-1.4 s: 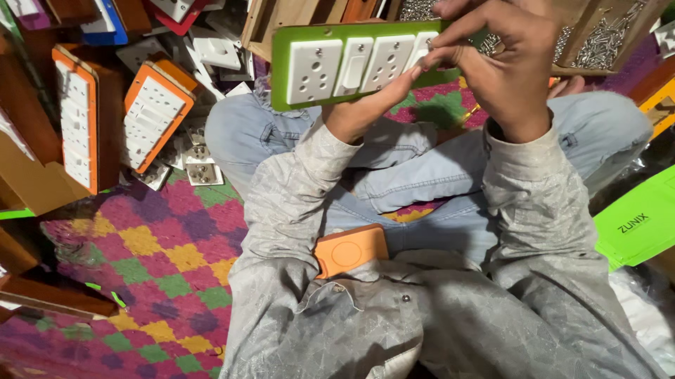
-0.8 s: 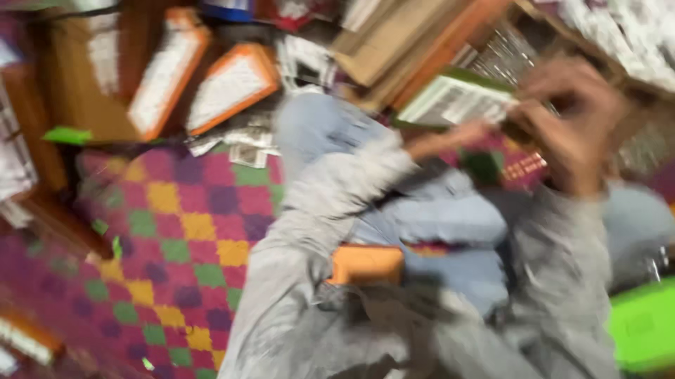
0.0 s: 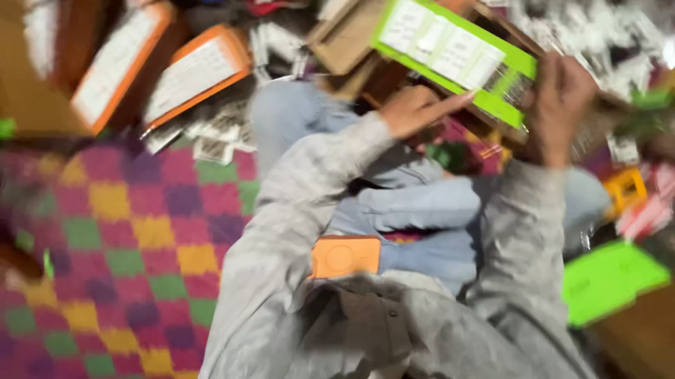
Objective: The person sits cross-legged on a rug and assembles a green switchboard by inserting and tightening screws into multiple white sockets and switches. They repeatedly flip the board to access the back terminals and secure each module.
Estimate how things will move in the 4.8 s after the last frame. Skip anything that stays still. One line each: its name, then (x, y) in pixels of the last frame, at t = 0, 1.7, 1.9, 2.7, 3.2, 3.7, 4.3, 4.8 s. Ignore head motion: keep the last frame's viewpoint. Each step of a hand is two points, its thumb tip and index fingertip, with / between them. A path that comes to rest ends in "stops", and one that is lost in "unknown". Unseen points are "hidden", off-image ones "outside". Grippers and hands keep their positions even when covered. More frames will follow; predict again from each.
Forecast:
green switchboard panel: (464, 61) (420, 69) (427, 79) (428, 80) (428, 82) (430, 84) (430, 85) (420, 76)
left hand: (458, 111)/(453, 112) (395, 50)/(433, 65) (406, 60)/(438, 81) (402, 62)/(439, 84) (401, 60)/(442, 85) (404, 63)/(443, 90) (403, 64)/(444, 90) (392, 54)/(439, 74)
right hand: (547, 57)/(539, 86) (481, 66)/(492, 69) (469, 70)/(477, 71) (458, 68)/(468, 65) (455, 72)/(465, 71) (459, 70)/(473, 70) (465, 69)/(476, 69) (444, 82)/(457, 72)

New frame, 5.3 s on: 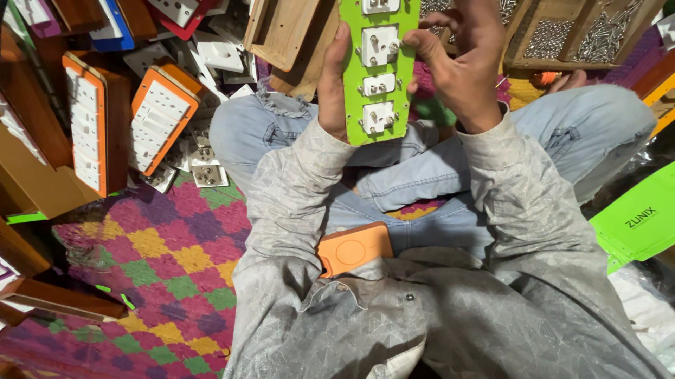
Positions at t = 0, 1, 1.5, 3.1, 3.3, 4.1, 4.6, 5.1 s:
green switchboard panel: (380, 38) (386, 38) (382, 36) (383, 53) stops
left hand: (336, 29)/(403, 31) (346, 28)/(409, 38) (344, 28)/(401, 28) (380, 32)/(376, 21) (384, 33)/(379, 20) (394, 34)/(383, 22) (395, 35)/(382, 17) (392, 30)/(378, 16)
right hand: (407, 33)/(419, 15) (413, 23)/(433, 6) (408, 28)/(425, 3) unknown

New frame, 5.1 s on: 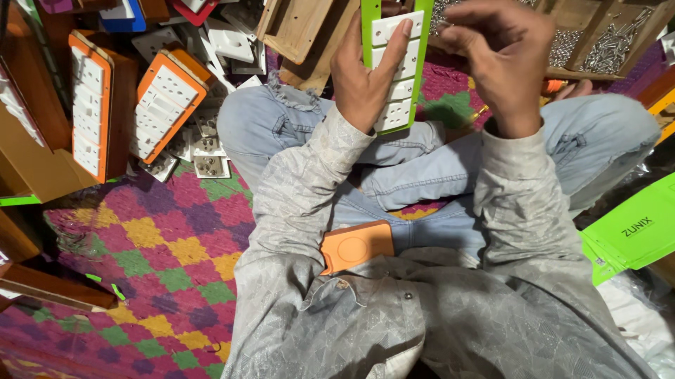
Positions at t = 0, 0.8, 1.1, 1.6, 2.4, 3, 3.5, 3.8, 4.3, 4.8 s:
green switchboard panel: (394, 51) (409, 54) (366, 27) (440, 40) (411, 35) (387, 30) (394, 18) stops
left hand: (406, 28)/(392, 14) (416, 44)/(399, 14) (355, 8)/outside (433, 60)/outside (403, 43)/(393, 4) (339, 13)/outside (350, 16)/(403, 9) (348, 17)/(400, 17) (351, 17)/(405, 21) (350, 16)/(407, 21)
right hand: (456, 27)/(456, 19) (423, 32)/(450, 14) (392, 56)/(392, 44) (488, 41)/(482, 17) unknown

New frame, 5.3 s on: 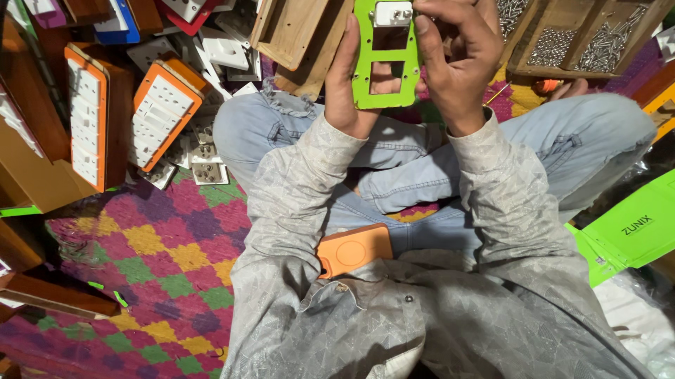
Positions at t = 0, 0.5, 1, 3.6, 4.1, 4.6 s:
green switchboard panel: (389, 25) (384, 25) (381, 22) (372, 37) (368, 33) (360, 22)
left hand: (344, 22)/(401, 26) (338, 24)/(398, 24) (334, 24)/(393, 18) (412, 69)/(405, 48) (406, 61)/(399, 41) (405, 47)/(400, 29)
right hand: (420, 21)/(426, 9) (407, 35)/(421, 6) (404, 44)/(420, 31) unknown

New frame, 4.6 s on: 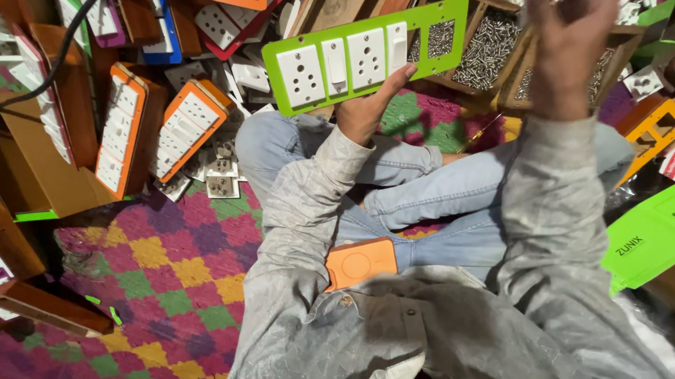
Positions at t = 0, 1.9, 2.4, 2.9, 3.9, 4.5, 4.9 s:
green switchboard panel: (369, 57) (372, 72) (382, 79) (396, 95) (403, 56) (437, 92) (383, 90)
white rocker switch: hidden (426, 70) (433, 75) (434, 82) (444, 56) (462, 90) (434, 65)
left hand: (408, 79)/(404, 64) (416, 100)/(411, 78) (408, 108)/(416, 89) (419, 107)/(401, 74) (419, 104)/(421, 116) (442, 134)/(457, 74) (380, 66)/(389, 42)

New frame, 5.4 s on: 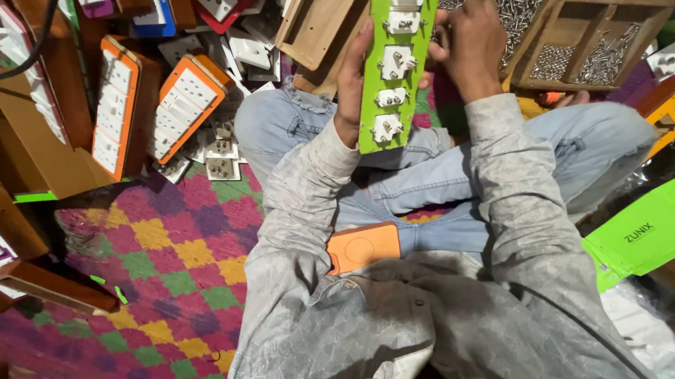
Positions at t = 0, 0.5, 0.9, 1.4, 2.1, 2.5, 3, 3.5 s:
green switchboard panel: (398, 53) (401, 56) (405, 63) (404, 64) (406, 67) (403, 68) (398, 63) (398, 61)
white rocker switch: (407, 3) (411, 2) (420, 11) (418, 13) (418, 16) (414, 16) (409, 12) (407, 9)
left hand: (362, 21)/(422, 10) (371, 25)/(426, 10) (374, 34)/(427, 37) (374, 35)/(426, 33) (370, 36)/(428, 38) (364, 35)/(427, 37) (361, 34)/(423, 34) (361, 31)/(421, 30)
right hand: (449, 24)/(449, 17) (464, 1)/outside (441, 21)/(451, 8) (442, 22)/(452, 12) (435, 27)/(447, 15) (437, 33)/(449, 27) (439, 27)/(452, 10) (437, 27)/(444, 20)

